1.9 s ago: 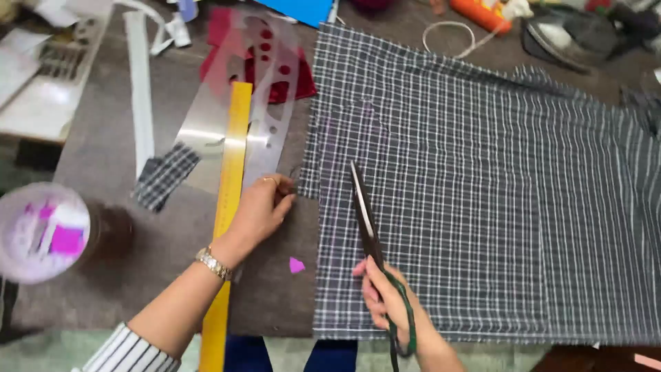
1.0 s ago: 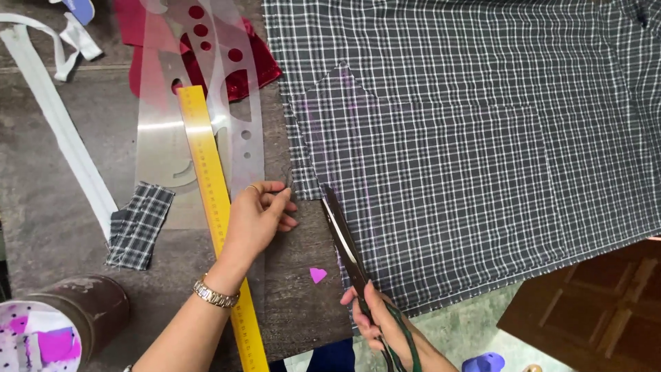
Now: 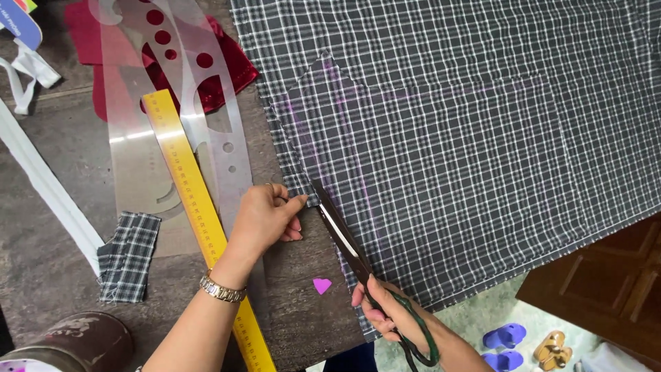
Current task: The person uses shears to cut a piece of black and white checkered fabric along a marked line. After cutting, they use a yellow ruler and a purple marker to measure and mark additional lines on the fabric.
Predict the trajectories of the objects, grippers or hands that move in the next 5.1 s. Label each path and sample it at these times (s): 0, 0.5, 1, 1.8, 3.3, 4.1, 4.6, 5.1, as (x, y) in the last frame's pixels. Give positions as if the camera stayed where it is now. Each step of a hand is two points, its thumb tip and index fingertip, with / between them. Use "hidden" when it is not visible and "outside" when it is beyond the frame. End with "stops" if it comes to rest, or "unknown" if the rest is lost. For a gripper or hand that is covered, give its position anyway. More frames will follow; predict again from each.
green-handled shears: (366, 276) (364, 273) (364, 275) (360, 265) (347, 242) (336, 223) (327, 211) (322, 201)
left hand: (307, 198)/(293, 212) (306, 199)/(291, 214) (307, 198)/(292, 215) (307, 197)/(294, 215) (306, 199)/(289, 216) (304, 202)/(285, 220) stops
right hand: (368, 276)/(353, 306) (366, 273)/(355, 307) (361, 278)/(361, 310) (350, 265)/(360, 299) (341, 244)/(349, 280) (326, 223)/(342, 261) (317, 212)/(338, 247) (311, 196)/(326, 238)

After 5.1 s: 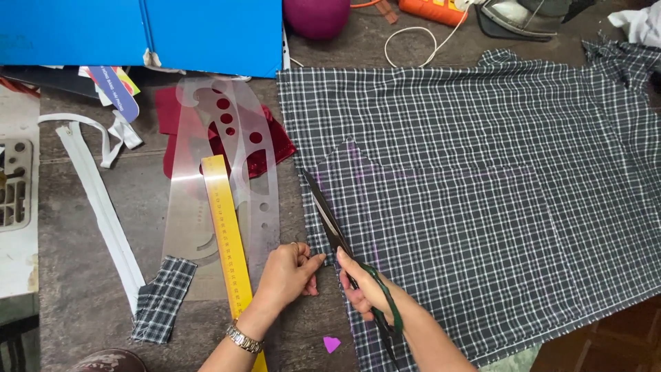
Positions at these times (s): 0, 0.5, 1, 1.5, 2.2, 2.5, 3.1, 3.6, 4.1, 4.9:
green-handled shears: (345, 252) (347, 252) (349, 231) (351, 232) (502, 346) outside outside outside outside outside
narrow checkered fabric strip: (314, 227) (314, 227) (315, 223) (312, 226) (229, 281) hidden hidden hidden hidden hidden
left hand: (325, 257)/(308, 271) (324, 257)/(307, 270) (328, 256)/(313, 269) (323, 263)/(315, 268) (227, 293)/(211, 272) (310, 275)/(307, 252) (569, 324)/(583, 318) (577, 324)/(593, 317) (572, 324)/(590, 314) (567, 321)/(593, 312)
right hand: (337, 247)/(346, 286) (337, 247)/(349, 284) (341, 227)/(356, 260) (338, 232)/(357, 258) (490, 353)/outside outside outside outside outside outside

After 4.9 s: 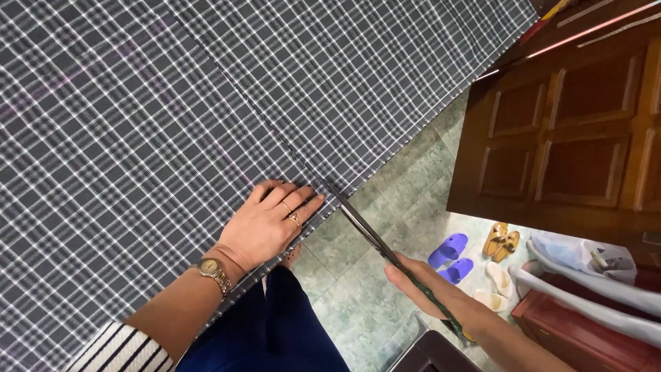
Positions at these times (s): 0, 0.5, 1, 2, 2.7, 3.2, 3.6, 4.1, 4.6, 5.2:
green-handled shears: (393, 259) (392, 257) (394, 258) (371, 247) (351, 226) (356, 230) (340, 211) (359, 221) (333, 201) (328, 190)
left hand: (303, 220)/(322, 196) (302, 216)/(323, 193) (301, 215)/(323, 192) (302, 223)/(306, 207) (301, 221)/(302, 212) (250, 168)/(262, 163) (222, 107)/(197, 58) stops
right hand: (389, 269)/(386, 255) (382, 266)/(395, 283) (382, 266)/(401, 283) (361, 255)/(380, 272) (343, 237)/(365, 253) (352, 243)/(365, 256) (329, 220)/(343, 237) (355, 227)/(373, 256) (323, 210)/(343, 229) (314, 197)/(312, 215)

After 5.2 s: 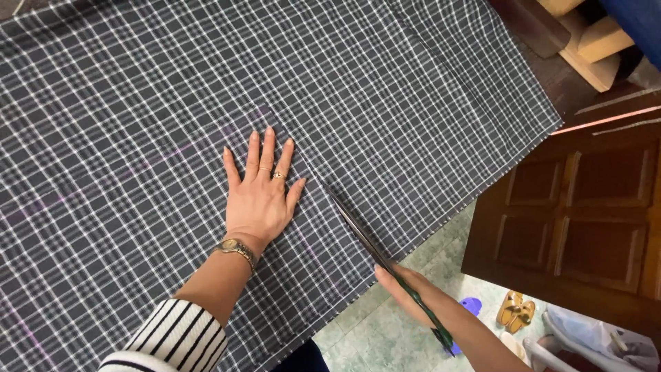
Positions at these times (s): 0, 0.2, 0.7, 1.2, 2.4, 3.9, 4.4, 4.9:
green-handled shears: (383, 262) (378, 256) (380, 262) (363, 243) (350, 230) (327, 197) (315, 186) (322, 190)
left hand: (305, 181)/(290, 140) (305, 182)/(291, 141) (302, 186)/(288, 144) (300, 183)/(280, 142) (288, 178)/(269, 137) (270, 150)/(251, 107) stops
right hand: (373, 269)/(363, 282) (366, 261)/(371, 281) (372, 267)/(383, 280) (349, 245)/(366, 268) (332, 230)/(352, 260) (309, 198)/(340, 223) (298, 185)/(330, 224) (303, 191)/(335, 216)

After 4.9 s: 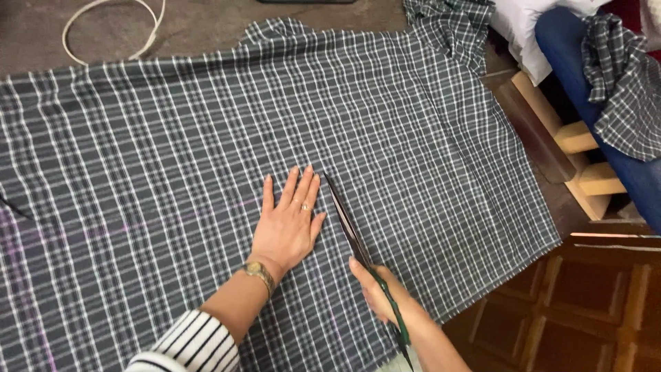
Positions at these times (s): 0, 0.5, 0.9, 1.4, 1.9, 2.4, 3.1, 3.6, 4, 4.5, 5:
green-handled shears: (365, 261) (400, 245) (412, 199) (405, 148) (402, 144) (396, 147) (399, 147) (385, 155) (386, 154) (370, 164) (364, 168)
left hand: (327, 216)/(319, 176) (339, 222)/(328, 178) (359, 243)/(329, 214) (347, 221)/(330, 190) stops
right hand: (347, 259)/(372, 289) (401, 242)/(401, 273) (414, 191)/(419, 223) (409, 148)/(424, 166) (433, 151)/(402, 150) (403, 159)/(419, 152) (425, 150)/(403, 156) (384, 167)/(405, 159) (433, 164)/(391, 163) (368, 178)/(381, 182) (360, 183)/(373, 194)

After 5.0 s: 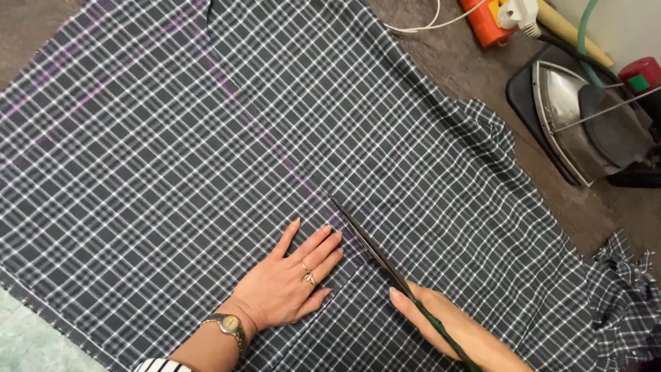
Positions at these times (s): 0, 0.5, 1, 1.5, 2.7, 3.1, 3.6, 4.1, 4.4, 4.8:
green-handled shears: (402, 285) (396, 285) (389, 283) (386, 264) (371, 248) (366, 239) (361, 235) (344, 213) stops
left hand: (331, 296)/(344, 251) (330, 297)/(341, 253) (295, 237)/(304, 196) (292, 197)/(290, 138) (293, 194)/(282, 131) (293, 194)/(273, 125) (294, 193)/(272, 125) (292, 190)/(266, 122) stops
right hand: (382, 289)/(377, 311) (384, 301)/(398, 302) (376, 292)/(362, 286) (371, 271)/(382, 293) (356, 255)/(372, 276) (351, 246)/(357, 270) (347, 243)/(365, 260) (328, 217)/(336, 245) (328, 218)/(332, 244) (326, 220)/(325, 248)

